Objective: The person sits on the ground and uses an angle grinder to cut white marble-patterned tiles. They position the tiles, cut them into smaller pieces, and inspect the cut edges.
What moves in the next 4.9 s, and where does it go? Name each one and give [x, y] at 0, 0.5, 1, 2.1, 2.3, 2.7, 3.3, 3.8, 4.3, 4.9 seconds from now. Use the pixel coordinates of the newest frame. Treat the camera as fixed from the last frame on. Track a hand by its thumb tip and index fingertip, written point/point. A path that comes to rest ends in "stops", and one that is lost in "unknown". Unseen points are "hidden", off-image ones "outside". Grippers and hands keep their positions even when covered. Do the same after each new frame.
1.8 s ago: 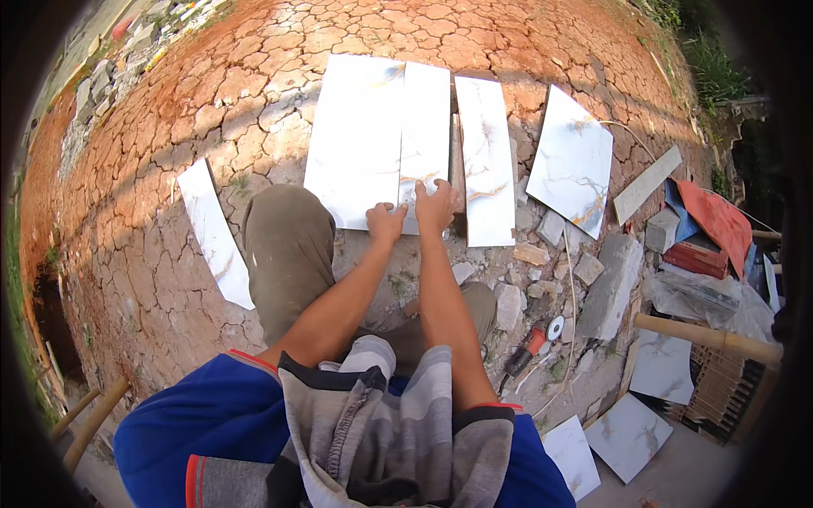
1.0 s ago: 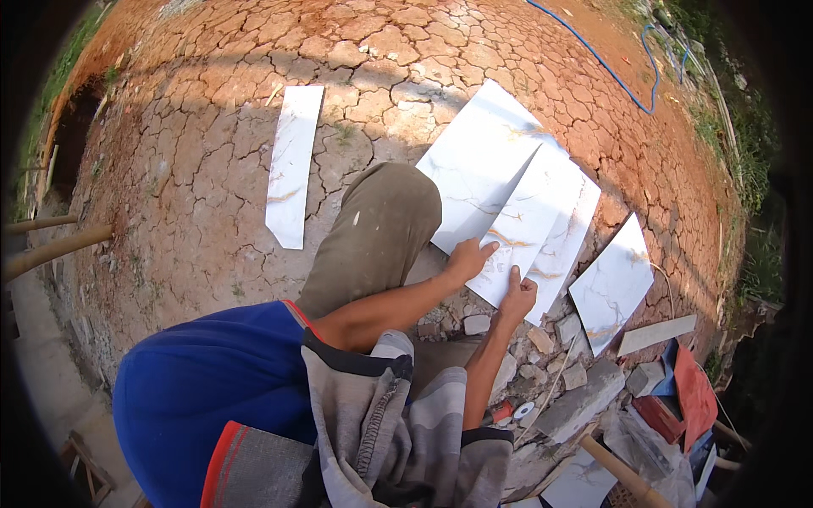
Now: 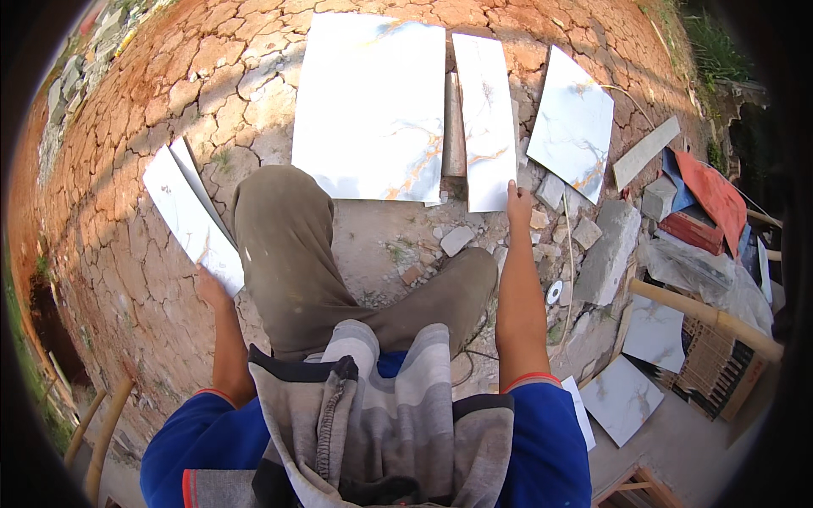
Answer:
white marble tile strip: [191, 218] [192, 216] [169, 209] [169, 209] [169, 209] [169, 209] [169, 209] [169, 209] [169, 209] hidden
white marble tile strip with dark smudge: [486, 119] [493, 119] [434, 47] [187, 95] [197, 79] [173, 102] [182, 115] [121, 117] [180, 215] [216, 210]
large cut white marble tile: [371, 108] [371, 108] [371, 108] [364, 99] [361, 79] [318, 86] [313, 95] [317, 141] [321, 99] [333, 104]
left hand: [199, 263]/[213, 272] [217, 265]/[224, 280] [340, 6]/[351, 18] [172, 65]/[189, 75] [156, 67]/[186, 73] [134, 86]/[176, 87] [148, 80]/[168, 83] [72, 154]/[111, 106] [157, 222]/[175, 238] [203, 215]/[206, 232]
right hand: [509, 180]/[518, 189] [521, 167]/[520, 187] [501, 134]/[496, 152] [411, 160]/[412, 147] [392, 141]/[392, 129] [340, 144]/[351, 127] [353, 87]/[341, 92] [352, 105]/[357, 108] [366, 112]/[375, 95] [378, 94]/[382, 90]

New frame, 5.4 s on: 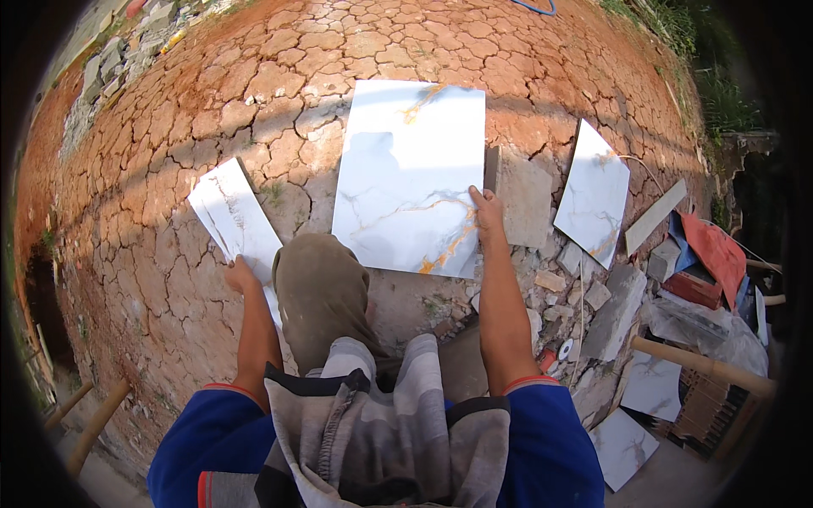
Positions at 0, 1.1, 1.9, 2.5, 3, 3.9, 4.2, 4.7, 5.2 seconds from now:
red angle grinder: [549, 359] [548, 360] [548, 336] [519, 272] [482, 152] [472, 131] [472, 142] [472, 159] [475, 183]
left hand: [239, 254]/[235, 262] [506, 181]/[498, 185] [519, 342]/[517, 302] [467, 228]/[436, 204] [367, 183]/[318, 156] [358, 187]/[312, 161] stops
right hand: [470, 186]/[469, 190] [516, 359]/[535, 364] [495, 331]/[514, 326] [482, 289]/[505, 266] [452, 173]/[469, 165] [449, 144]/[450, 144] [448, 157]/[447, 157] [446, 175]/[448, 173] [444, 202]/[447, 198]

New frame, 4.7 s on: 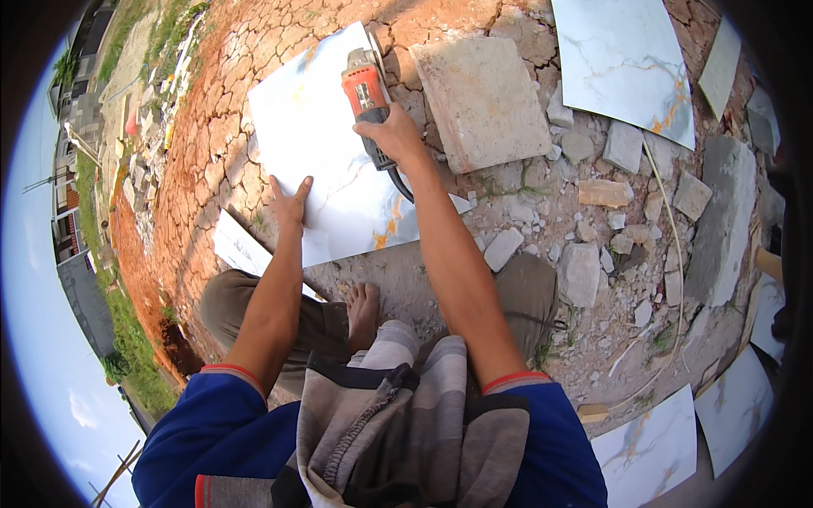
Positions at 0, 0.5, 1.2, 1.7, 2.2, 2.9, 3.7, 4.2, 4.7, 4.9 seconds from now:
red angle grinder: [366, 95] [375, 122] [389, 160] [397, 186] [406, 213] [415, 242] [429, 255] [459, 262] [559, 361] [599, 362]
left hand: [312, 180]/[271, 182] [312, 179]/[271, 180] [312, 176]/[270, 174] [310, 175]/[269, 173] [310, 174]/[269, 173] [310, 173]/[269, 172] [314, 171]/[273, 172] [450, 256]/[444, 211] [527, 370]/[531, 350] [474, 397]/[482, 379]
right hand: [358, 128]/[379, 118] [367, 160]/[390, 147] [384, 202]/[406, 181] [393, 229]/[414, 206] [400, 256]/[420, 232] [409, 284]/[429, 255] [419, 298]/[444, 267] [436, 301]/[465, 273] [525, 362]/[542, 349] [571, 355]/[590, 367]

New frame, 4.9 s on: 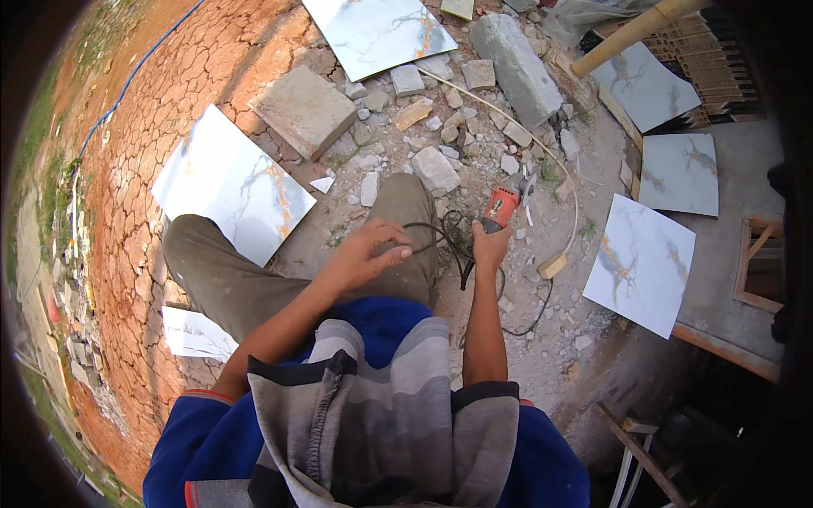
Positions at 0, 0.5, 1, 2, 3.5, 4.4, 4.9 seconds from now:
large cut white marble tile: [232, 184] [232, 184] [232, 184] [129, 104] [424, 56] [370, 4] [376, 22]
red angle grinder: [500, 208] [505, 197] [507, 186] [506, 201] stops
left hand: [402, 253]/[400, 244] [175, 329]/[180, 326] [227, 279]/[234, 283] [102, 193]/[118, 168] [347, 117]/[312, 112] [345, 162]/[304, 138] [345, 162]/[304, 138]
right hand: [477, 222]/[502, 222] [492, 218]/[518, 199] [490, 186]/[506, 178] [173, 109]/[204, 108] [458, 112]/[462, 94] [399, 26]/[400, 21] [404, 60]/[406, 66]

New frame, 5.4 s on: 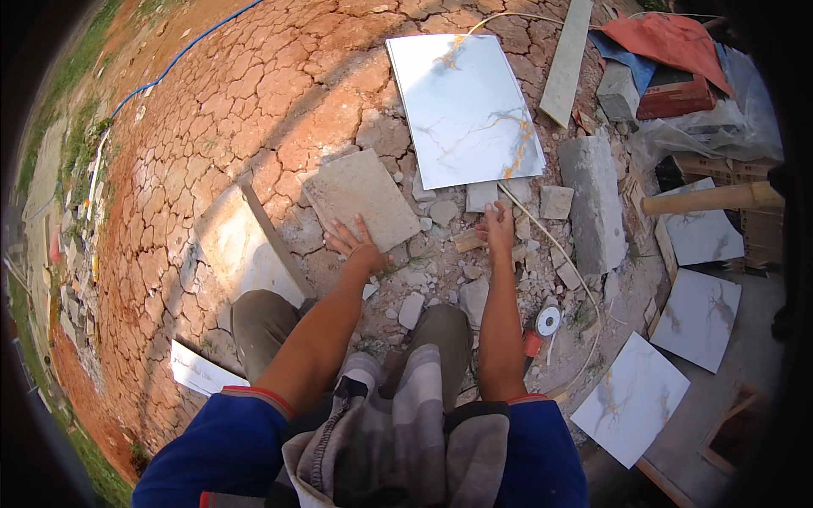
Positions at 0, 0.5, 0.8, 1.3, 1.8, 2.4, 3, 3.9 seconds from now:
full square white marble tile: [631, 398] [631, 398] [631, 398] [627, 397] [643, 398] [610, 432] [590, 302] [304, 228]
left hand: [391, 258]/[353, 216] [310, 183]/[297, 174] [160, 218]/[151, 214] [103, 293]/[97, 282] [51, 240]/[45, 222] [489, 344]/[490, 322] [376, 279]/[424, 263] [214, 264]/[228, 266]
right hand: [488, 209]/[490, 210] [558, 458]/[555, 460] [594, 448]/[589, 446] [606, 431]/[598, 427] [640, 418]/[634, 420] [665, 492]/[672, 468] unknown

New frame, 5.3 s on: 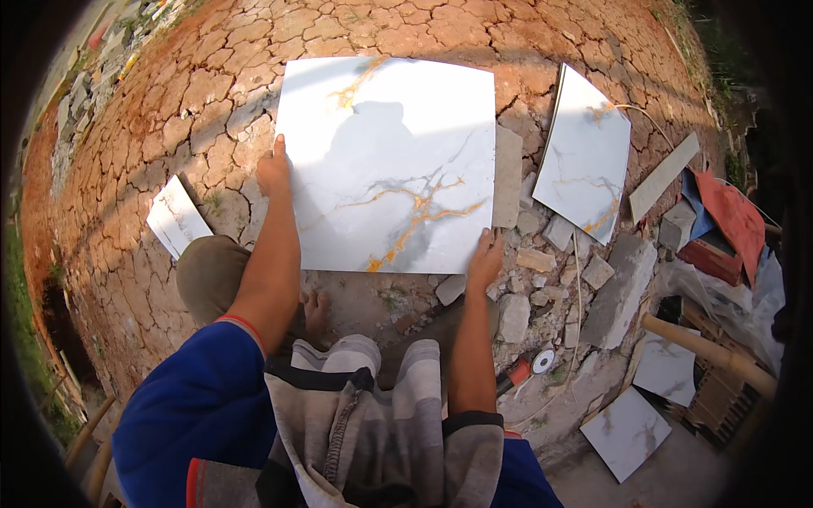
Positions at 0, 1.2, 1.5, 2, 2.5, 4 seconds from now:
white marble tile strip with dark smudge: [182, 218] [182, 218] [182, 218] [204, 253] [194, 266] [141, 257]
left hand: [282, 136]/[277, 157] [442, 206]/[430, 173] [216, 229]/[193, 228] [257, 268]/[213, 272] [234, 281]/[201, 274] [125, 267]/[130, 242]
right hand: [488, 229]/[500, 227] [522, 334]/[526, 338] [453, 359]/[458, 359] [447, 359]/[451, 359] [503, 370]/[504, 370] [259, 286]/[268, 284]

